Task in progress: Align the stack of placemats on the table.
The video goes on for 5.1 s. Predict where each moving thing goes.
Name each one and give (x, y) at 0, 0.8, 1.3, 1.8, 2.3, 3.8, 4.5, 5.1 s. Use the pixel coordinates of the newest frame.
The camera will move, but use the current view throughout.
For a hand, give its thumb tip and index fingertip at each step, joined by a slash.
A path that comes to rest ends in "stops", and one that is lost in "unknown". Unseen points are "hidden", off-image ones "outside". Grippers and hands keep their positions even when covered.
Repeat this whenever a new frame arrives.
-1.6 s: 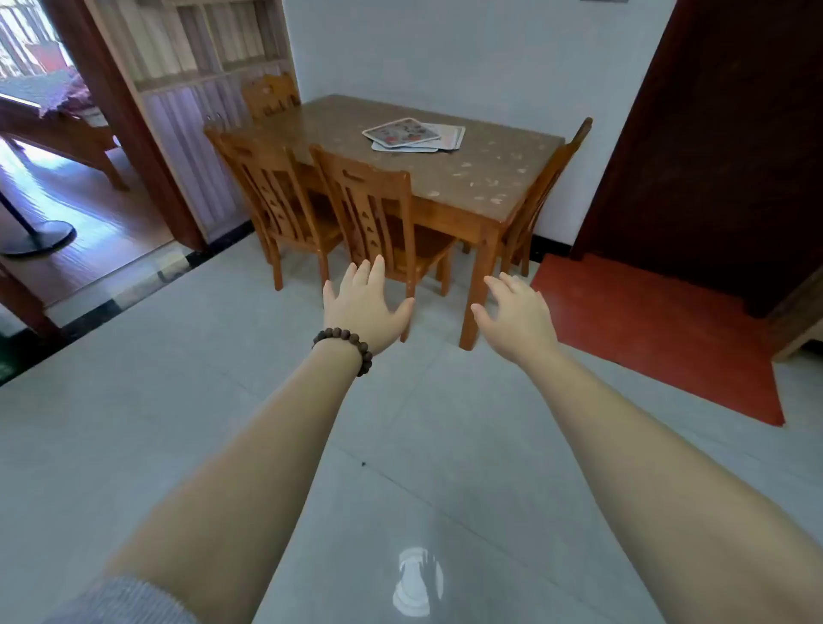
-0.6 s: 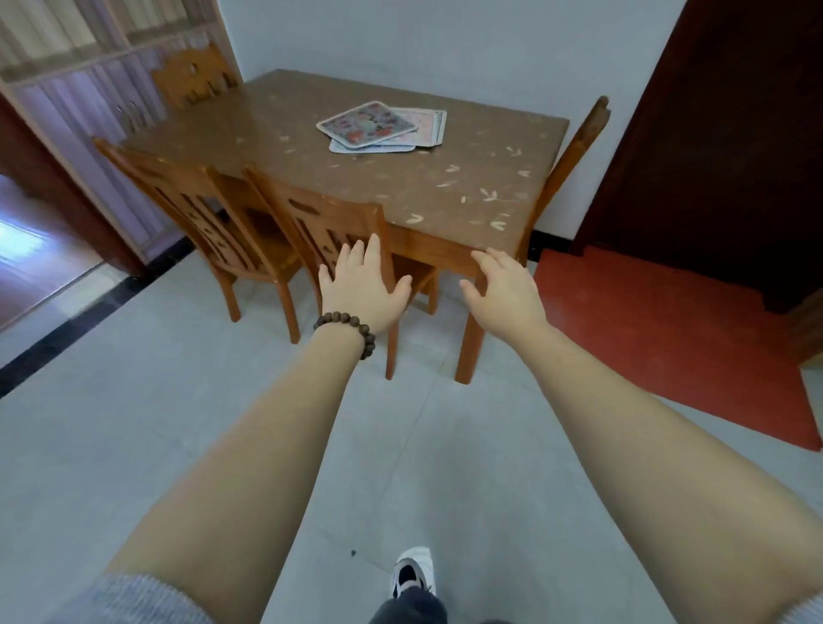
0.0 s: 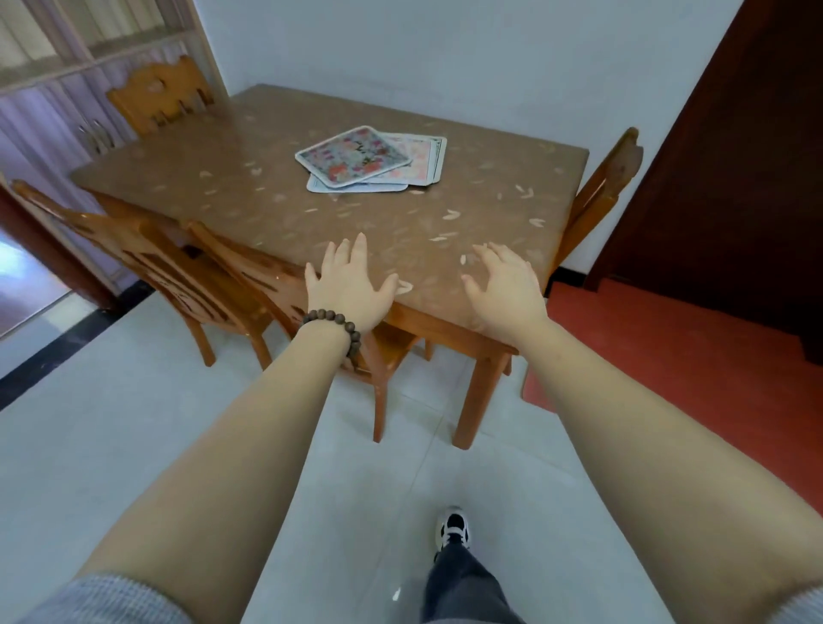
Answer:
light blue placemat with pink roses: (352, 156) (352, 156) (352, 156) (352, 156) (355, 156) (396, 153) (409, 156) (405, 157)
peach floral placemat: (406, 158) (406, 158) (406, 158) (406, 158) (410, 162) (410, 173) (409, 197) (406, 198)
left hand: (394, 271)/(361, 232) (391, 175)/(365, 153) (368, 161)/(347, 143) (355, 163)/(334, 150) (354, 187)/(331, 176) (378, 188)/(359, 170) (384, 192)/(365, 170) (362, 160)/(362, 160)
right hand: (465, 274)/(476, 246) (437, 185)/(441, 168) (408, 160)/(414, 147) (396, 158)/(401, 145) (378, 179)/(384, 167) (427, 184)/(420, 174) (423, 185)/(439, 171) (439, 166)/(446, 168)

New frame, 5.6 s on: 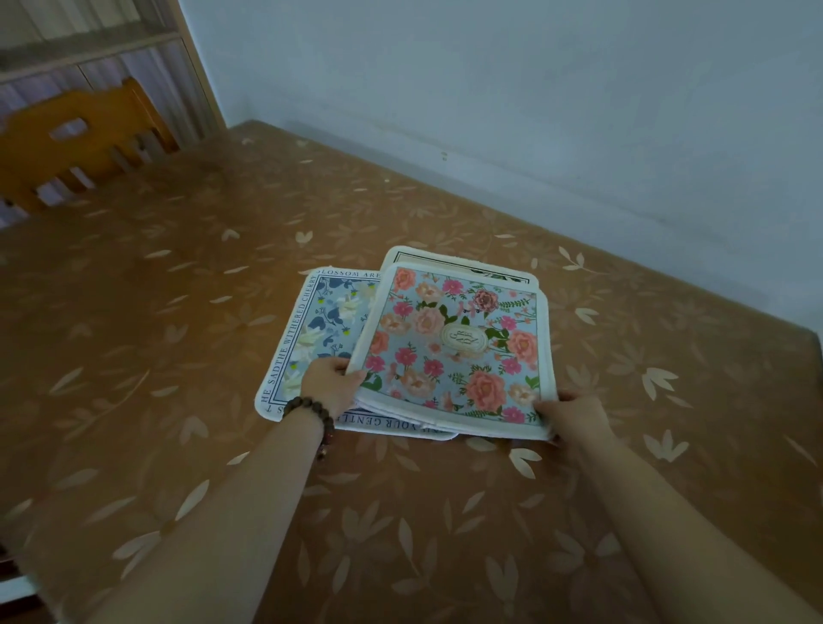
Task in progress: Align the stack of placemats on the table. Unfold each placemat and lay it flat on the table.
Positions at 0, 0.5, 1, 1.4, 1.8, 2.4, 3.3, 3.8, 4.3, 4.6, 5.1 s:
light blue placemat with pink roses: (455, 344) (375, 341) (369, 343) (430, 301) (443, 323) (455, 362) (467, 380) (469, 379) (504, 416) (608, 471) outside
blue leaf placemat with lettered border: (329, 337) (329, 337) (365, 429) (414, 385) hidden hidden hidden hidden hidden hidden hidden
white placemat with green plant print: (465, 264) (465, 264) (465, 264) (432, 389) hidden hidden hidden hidden hidden hidden hidden
left hand: (365, 367)/(366, 370) (277, 392)/(272, 385) (276, 385)/(271, 373) (329, 325)/(326, 305) (343, 330)/(354, 331) (357, 408)/(357, 394) (423, 464)/(370, 409) (367, 425)/(368, 419) (359, 457)/(356, 447) (413, 535)/(414, 525) outside
right hand: (537, 403)/(541, 398) (460, 384)/(463, 374) (460, 393)/(450, 376) (520, 360)/(532, 331) (538, 372)/(527, 378) (549, 414)/(545, 398) (525, 474)/(563, 410) (568, 415)/(567, 414) (642, 470)/(638, 453) (781, 536)/(772, 510) outside

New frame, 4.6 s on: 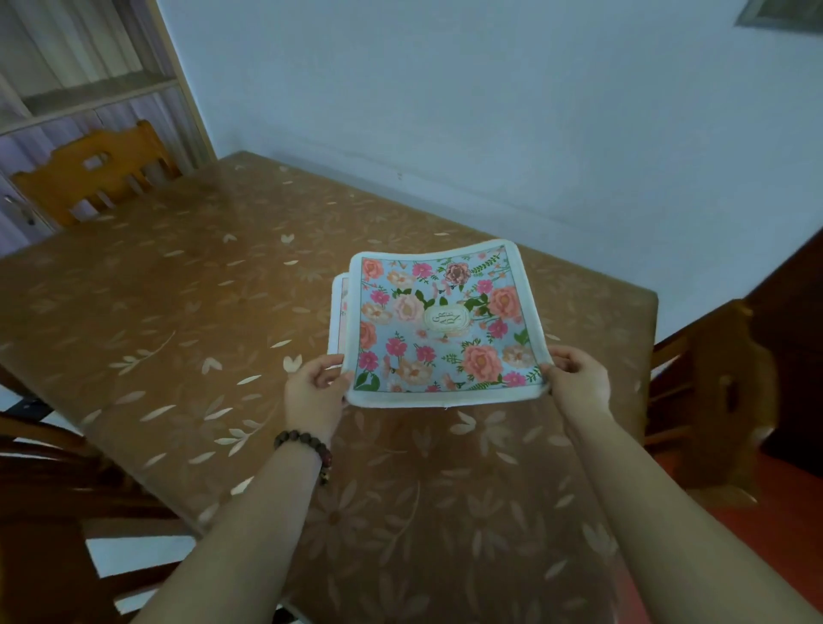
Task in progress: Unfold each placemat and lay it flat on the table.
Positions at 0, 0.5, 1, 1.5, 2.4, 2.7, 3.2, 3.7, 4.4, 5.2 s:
light blue placemat with pink roses: (441, 323) (507, 324) (503, 313) (482, 320) (507, 387) (507, 388) (512, 393) (514, 382) (512, 388) (514, 380)
left hand: (350, 374)/(348, 361) (510, 433)/(513, 422) (550, 411)/(549, 400) (549, 383)/(548, 376) (565, 411)/(538, 425) (563, 402)/(561, 392) (566, 410)/(559, 402) (536, 363)/(517, 371) (582, 394)/(554, 425) (561, 392)/(559, 387)
right hand: (544, 365)/(539, 352) (695, 358)/(690, 344) (675, 319)/(676, 311) (621, 295)/(615, 289) (589, 302)/(576, 300) (581, 305)/(567, 312) (587, 304)/(574, 319) (596, 292)/(592, 311) (549, 294)/(530, 296) (590, 300)/(580, 318)

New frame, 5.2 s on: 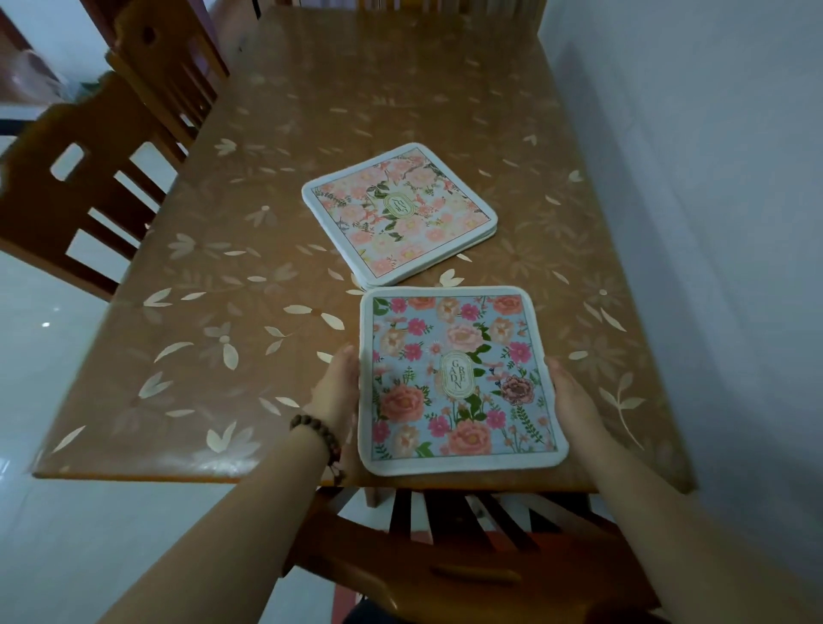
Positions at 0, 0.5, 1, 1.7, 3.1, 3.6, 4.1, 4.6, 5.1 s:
light blue placemat with pink roses: (457, 374) (447, 379) (454, 384) (454, 387) (439, 373) stops
left hand: (356, 345)/(373, 350) (342, 355)/(361, 362) (378, 370)/(373, 364) (380, 381)/(346, 352) (30, 322)/(51, 291) (116, 199)/(143, 175) (199, 169)/(233, 160) (237, 135)/(271, 132) (333, 147)/(367, 136)
right hand: (549, 358)/(531, 372) (540, 363)/(516, 382) (563, 378)/(538, 389) (540, 368)/(526, 366) (114, 327)/(166, 320) (174, 242)/(206, 247) (221, 223)/(252, 240) (228, 174)/(248, 194) (301, 182)/(325, 219)

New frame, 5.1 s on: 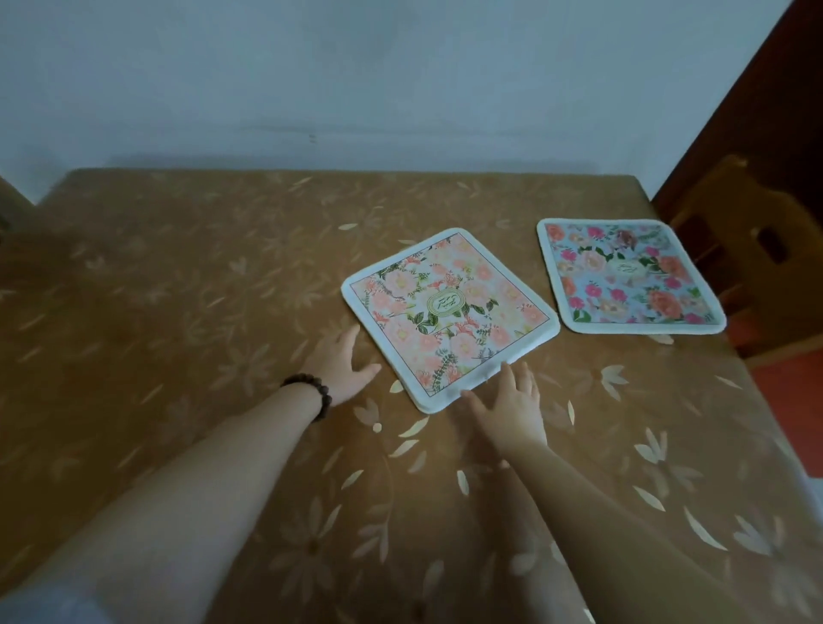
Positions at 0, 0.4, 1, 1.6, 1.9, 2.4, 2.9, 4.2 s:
peach floral placemat: (449, 310) (449, 312) (443, 318) (450, 418) (462, 483) (459, 485) (457, 531) (458, 511)
left hand: (379, 361)/(356, 322) (383, 314)/(355, 276) (340, 293)/(350, 278) (331, 470)/(325, 446) (336, 576)/(331, 551) (337, 465)/(339, 455) (368, 579)/(361, 523) outside/(378, 570)
right hand: (463, 386)/(507, 360) (436, 361)/(495, 350) (467, 375)/(500, 364) (538, 476)/(552, 452) (570, 545)/(579, 523) (559, 482)/(560, 462) (565, 537)/(557, 512) outside/(561, 567)

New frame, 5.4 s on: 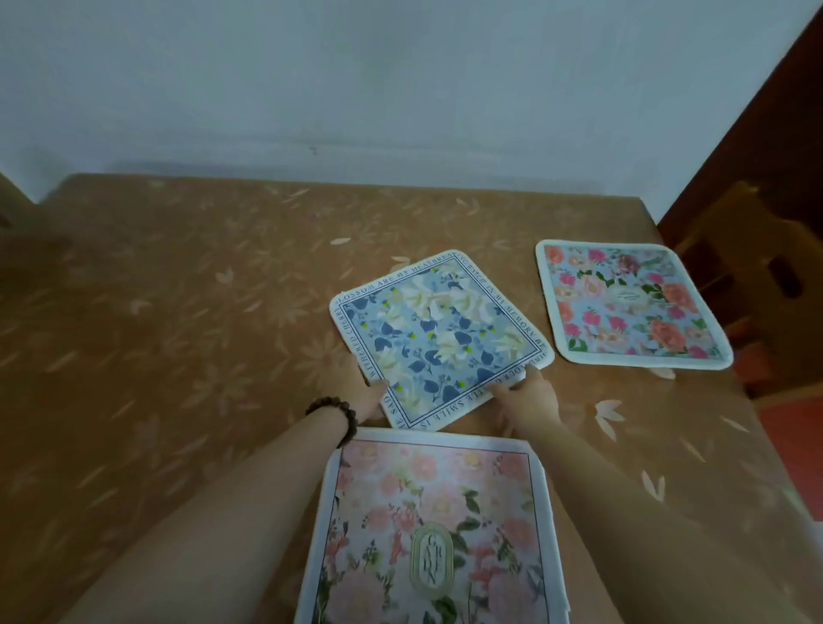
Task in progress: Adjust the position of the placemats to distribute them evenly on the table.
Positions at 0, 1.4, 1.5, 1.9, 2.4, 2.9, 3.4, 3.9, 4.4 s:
blue leaf placemat with lettered border: (441, 335) (248, 341) (202, 357) (72, 437) (111, 502) (127, 500) (115, 509) (105, 512) (67, 502)
left hand: (388, 377)/(372, 364) (84, 399)/(53, 380) (7, 430)/outside outside outside outside outside outside outside
right hand: (489, 384)/(512, 374) (302, 366)/(305, 349) (242, 388)/(245, 369) (44, 511)/(46, 494) (51, 602)/(82, 575) (43, 620)/(72, 596) (89, 549)/(148, 526) (63, 584)/(122, 546) (46, 581)/(51, 561)

